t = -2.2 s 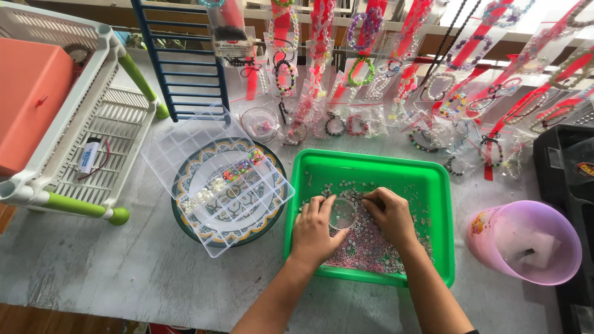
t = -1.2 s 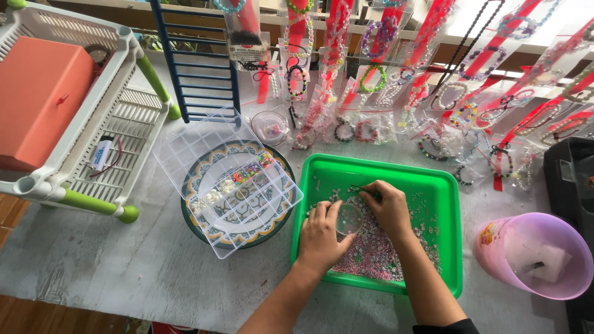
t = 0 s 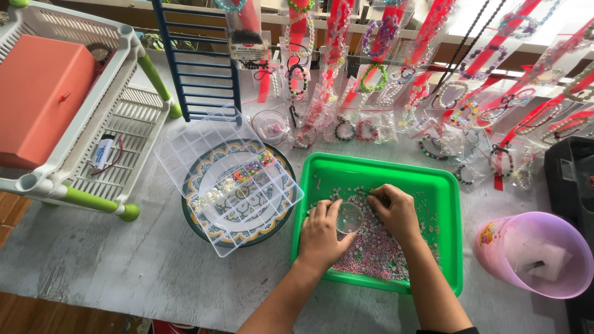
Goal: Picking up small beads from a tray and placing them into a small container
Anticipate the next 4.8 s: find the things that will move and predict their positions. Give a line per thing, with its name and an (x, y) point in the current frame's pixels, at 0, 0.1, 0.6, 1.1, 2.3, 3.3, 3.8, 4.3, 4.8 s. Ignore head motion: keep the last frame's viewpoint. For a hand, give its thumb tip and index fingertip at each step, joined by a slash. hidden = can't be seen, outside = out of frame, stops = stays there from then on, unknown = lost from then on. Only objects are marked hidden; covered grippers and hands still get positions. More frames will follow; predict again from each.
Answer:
small clear plastic cup: (348, 218) (348, 218) (348, 218) (348, 217) (342, 217) (341, 218) (348, 220) (353, 229) (349, 222)
black tweezers: (378, 197) (378, 197) (375, 190) (373, 198) (360, 191) (357, 195) (397, 214) (407, 221) (409, 228)
left hand: (353, 237)/(340, 201) (353, 237)/(340, 201) (354, 236)/(340, 201) (353, 236)/(340, 200) (350, 232)/(330, 204) (350, 233)/(329, 207) (353, 239)/(339, 205) (358, 249)/(349, 210) (355, 241)/(340, 207)
right hand: (368, 198)/(371, 194) (369, 199)/(370, 194) (371, 194)/(374, 189) (364, 203)/(363, 197) (354, 195)/(354, 190) (347, 200)/(347, 194) (390, 218)/(390, 210) (399, 224)/(397, 218) (405, 228)/(395, 219)

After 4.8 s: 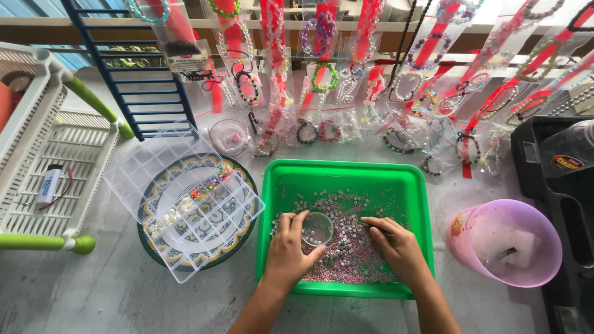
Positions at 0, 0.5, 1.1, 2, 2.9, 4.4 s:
black tweezers: (377, 229) (352, 259) (367, 267) (358, 264) (357, 263) (359, 273)
right hand: (372, 230)/(362, 221) (352, 265)/(341, 253) (358, 267)/(351, 267) (352, 265)/(344, 261) (348, 264)/(345, 259) (350, 278)/(351, 277)

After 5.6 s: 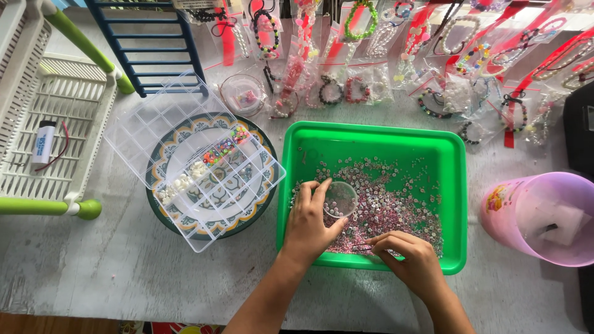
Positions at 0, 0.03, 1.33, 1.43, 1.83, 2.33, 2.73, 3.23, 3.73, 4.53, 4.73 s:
black tweezers: (377, 248) (375, 248) (439, 240) (435, 242) (443, 230) (422, 216) (422, 218) (429, 210) (450, 216) (413, 194) (411, 194)
right hand: (373, 250)/(374, 253) (372, 250)/(373, 253) (432, 241)/(434, 242) (427, 242)/(429, 244) (434, 230)/(437, 231) (410, 212)/(413, 216) (413, 212)/(415, 218) (421, 204)/(427, 208) (442, 213)/(445, 213) (401, 192)/(404, 195) (402, 189)/(402, 193)

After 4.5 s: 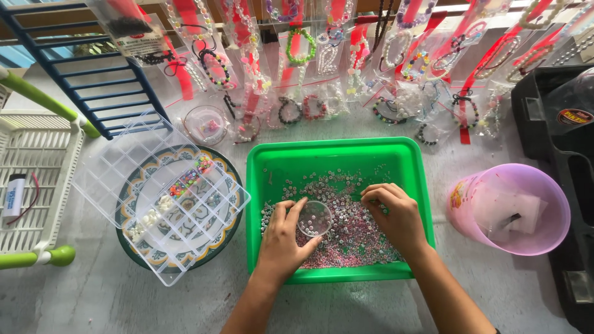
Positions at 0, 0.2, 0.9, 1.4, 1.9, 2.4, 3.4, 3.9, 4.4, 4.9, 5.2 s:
black tweezers: (373, 201) (372, 202) (364, 216) (369, 230) (382, 233) (365, 238) (364, 239) (338, 225) (399, 227) (394, 231) (393, 231)
right hand: (363, 201)/(365, 204) (363, 198)/(363, 201) (353, 217)/(357, 219) (364, 236)/(356, 225) (382, 238)/(374, 226) (358, 241)/(355, 233) (359, 242)/(353, 233) (333, 228)/(330, 217) (393, 228)/(392, 218) (386, 228)/(386, 220) (385, 230)/(385, 223)

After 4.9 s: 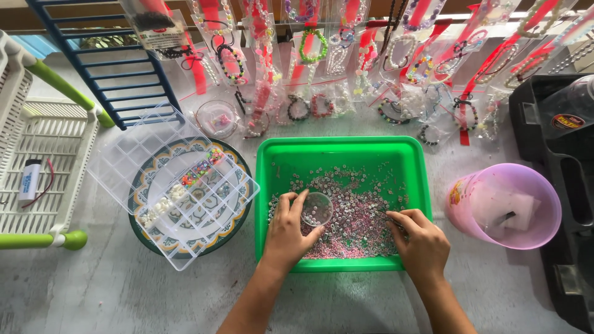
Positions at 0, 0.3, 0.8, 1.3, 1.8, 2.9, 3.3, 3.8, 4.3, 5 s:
small clear plastic cup: (316, 209) (316, 210) (316, 209) (316, 209) (316, 209) (316, 209) (316, 209) (316, 209) (316, 209) (303, 203)
black tweezers: (396, 224) (395, 224) (350, 220) (400, 216) (405, 223) (421, 241) (408, 237) (397, 238) (364, 245) (343, 229)
left hand: (322, 228)/(306, 192) (323, 227)/(305, 192) (323, 228)/(306, 191) (323, 227)/(306, 191) (322, 227)/(306, 191) (323, 227)/(307, 191) (323, 227)/(307, 191) (323, 226)/(306, 191) (323, 226)/(305, 190) (311, 221)/(291, 184)
right hand: (389, 222)/(389, 214) (387, 223)/(388, 216) (342, 223)/(343, 214) (393, 216)/(393, 210) (399, 226)/(399, 218) (422, 247)/(418, 242) (400, 240)/(399, 237) (388, 242)/(391, 240) (357, 252)/(352, 248) (345, 234)/(337, 226)

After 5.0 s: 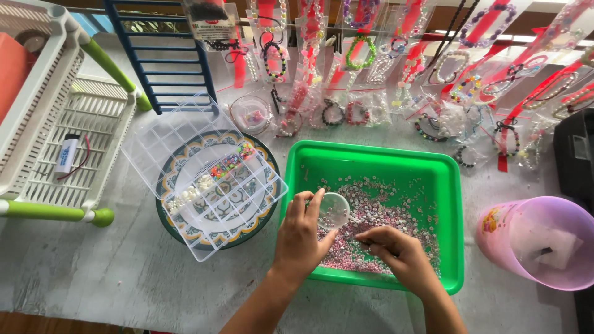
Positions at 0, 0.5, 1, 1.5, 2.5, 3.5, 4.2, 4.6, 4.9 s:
small clear plastic cup: (331, 211) (312, 218) (311, 223) (311, 224) (311, 225) (304, 224) (263, 224) stops
black tweezers: (368, 242) (362, 239) (355, 243) (354, 242) (343, 225) (345, 230) (337, 227) (327, 212) (329, 212)
left hand: (336, 230)/(321, 190) (318, 236)/(301, 197) (317, 238)/(301, 201) (317, 241)/(301, 201) (317, 242)/(301, 204) (313, 238)/(290, 204) (276, 237)/(246, 205) stops
right hand: (370, 248)/(363, 238) (350, 243)/(352, 238) (347, 246)/(341, 236) (346, 244)/(340, 236) (338, 229)/(332, 219) (336, 231)/(338, 230) (329, 232)/(330, 226) (317, 215)/(320, 209) (318, 215)/(323, 208)

